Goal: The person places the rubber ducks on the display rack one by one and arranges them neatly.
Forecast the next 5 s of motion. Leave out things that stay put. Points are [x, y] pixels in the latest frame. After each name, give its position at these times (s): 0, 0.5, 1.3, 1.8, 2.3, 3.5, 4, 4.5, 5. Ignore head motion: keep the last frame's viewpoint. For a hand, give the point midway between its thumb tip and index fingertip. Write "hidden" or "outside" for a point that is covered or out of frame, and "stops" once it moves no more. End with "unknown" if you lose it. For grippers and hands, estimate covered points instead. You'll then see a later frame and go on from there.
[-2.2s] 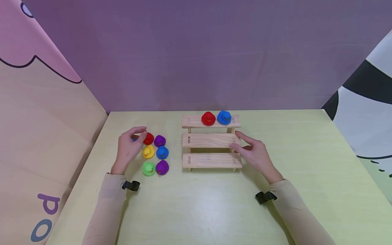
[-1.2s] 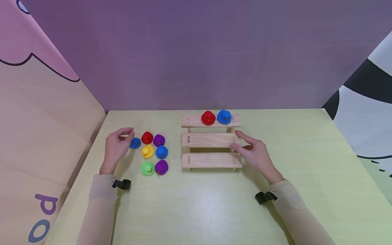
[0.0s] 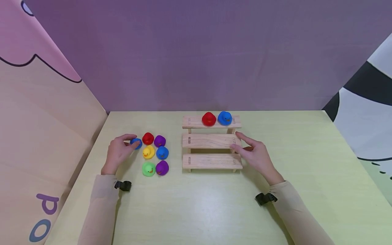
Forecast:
blue rubber duck: [137, 144] [136, 144] [137, 140] [139, 138] [141, 137] [148, 132] [151, 131] [155, 129] [161, 127]
left hand: [148, 139] [147, 139] [146, 135] [148, 133] [150, 131] [157, 128] [159, 127] [163, 126] [169, 124]

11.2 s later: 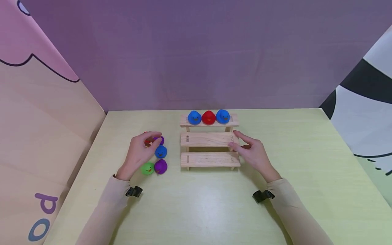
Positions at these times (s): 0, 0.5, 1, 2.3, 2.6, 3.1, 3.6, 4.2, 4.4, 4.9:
green rubber duck: [148, 168] [148, 168] [148, 168] [148, 168] [147, 167] [147, 164] [150, 160] [156, 153] [156, 152] [161, 149]
left hand: [170, 137] [158, 149] [157, 163] [159, 165] [157, 164] [155, 163] [156, 160] [163, 154] [164, 153] [168, 151]

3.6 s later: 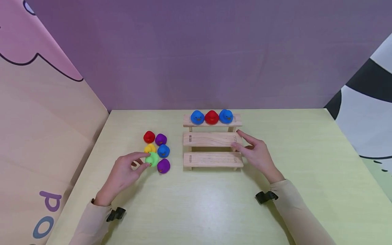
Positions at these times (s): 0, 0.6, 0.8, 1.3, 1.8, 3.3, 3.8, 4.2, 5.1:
green rubber duck: [153, 159] [158, 153] [159, 151] [164, 148] [169, 148] [188, 142] [194, 141] [197, 140] [208, 139]
left hand: [159, 160] [166, 154] [167, 153] [171, 150] [176, 149] [195, 143] [200, 142] [203, 141] [214, 140]

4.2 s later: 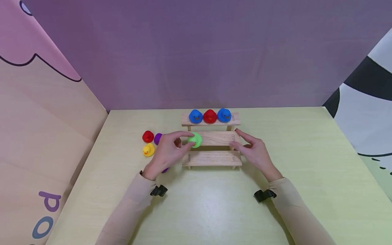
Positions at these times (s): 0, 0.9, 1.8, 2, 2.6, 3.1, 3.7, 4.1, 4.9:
green rubber duck: [195, 140] [206, 139] [217, 137] [220, 137] [223, 136] stops
left hand: [202, 140] [213, 139] [225, 136] [227, 135] [232, 135] [233, 134] [233, 135] [231, 135] [215, 136]

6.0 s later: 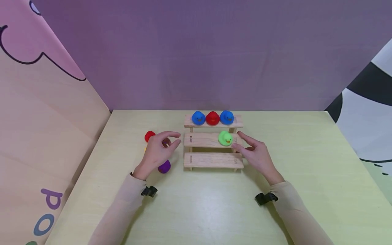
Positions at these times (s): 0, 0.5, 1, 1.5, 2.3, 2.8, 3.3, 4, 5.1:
yellow rubber duck: hidden [151, 148] [151, 148] [151, 148] [152, 151] [152, 151] [151, 151] [150, 148] [160, 144]
left hand: [188, 138] [172, 138] [160, 141] [157, 148] [159, 149] [160, 149] [158, 149] [160, 147] [169, 144]

